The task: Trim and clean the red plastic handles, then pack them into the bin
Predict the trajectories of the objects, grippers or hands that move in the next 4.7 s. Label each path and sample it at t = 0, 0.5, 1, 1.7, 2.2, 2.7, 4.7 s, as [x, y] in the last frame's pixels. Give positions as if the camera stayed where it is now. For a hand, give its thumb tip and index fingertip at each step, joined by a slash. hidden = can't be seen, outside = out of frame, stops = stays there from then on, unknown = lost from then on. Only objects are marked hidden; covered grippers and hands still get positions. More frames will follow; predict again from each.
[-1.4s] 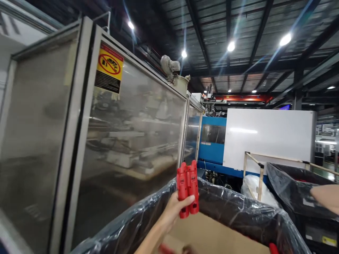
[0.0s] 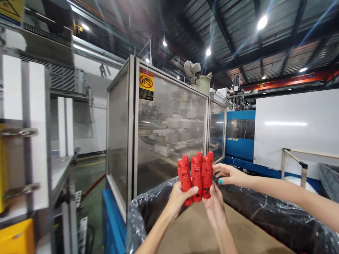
red plastic handle: [185, 181] [195, 177] [196, 177] [195, 178] [196, 177] [224, 167] [218, 177]
red plastic handle: [197, 177] [208, 175] [207, 173] [206, 177] [206, 176] [234, 169] hidden
red plastic handle: [207, 176] [224, 166] hidden hidden hidden hidden hidden
left hand: [198, 189]/[197, 186] [209, 186]/[208, 184] [208, 184]/[206, 186] [206, 185]/[206, 187] [208, 185]/[207, 186] [195, 169]/[197, 171] unknown
right hand: [217, 170]/[215, 161] [225, 178]/[212, 174] [203, 190]/[201, 182] [199, 193]/[203, 182] [200, 194]/[203, 181] [224, 184]/[225, 175] [221, 187]/[225, 182]

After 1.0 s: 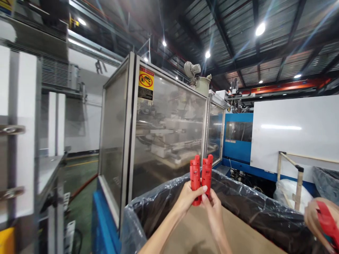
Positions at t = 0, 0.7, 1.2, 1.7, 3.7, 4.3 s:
red plastic handle: [195, 181] [194, 181] [196, 180] [224, 170] [217, 180] [202, 190]
red plastic handle: [207, 176] [206, 180] [206, 179] [235, 172] hidden hidden
left hand: [208, 188]/[206, 190] [207, 189]/[206, 190] [209, 188]/[206, 190] [195, 171]/[196, 174] unknown
right hand: [203, 194]/[201, 185] [199, 198]/[202, 185] [200, 199]/[202, 184] [225, 187]/[225, 178] [221, 191]/[225, 186] [200, 219]/[203, 203]

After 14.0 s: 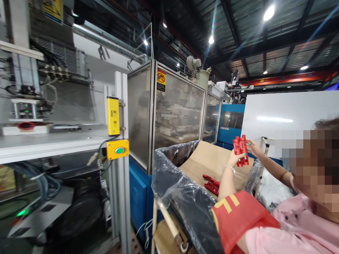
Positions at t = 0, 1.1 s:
left hand: [244, 148]/[242, 148] [225, 146]/[224, 145]

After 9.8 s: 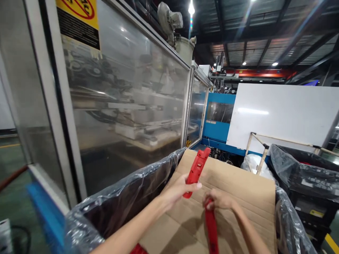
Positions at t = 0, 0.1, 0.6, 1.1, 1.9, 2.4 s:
red plastic handle: [196, 172] [198, 172] [201, 181] [201, 184] [207, 196] [200, 189]
red plastic handle: hidden [213, 202] [212, 185] [212, 189] [219, 206] [214, 193]
left hand: [203, 185]/[201, 178] [204, 186]/[202, 178] [209, 198]/[206, 195] [208, 211]/[211, 194] [214, 235]/[214, 219] [208, 222]/[209, 209]

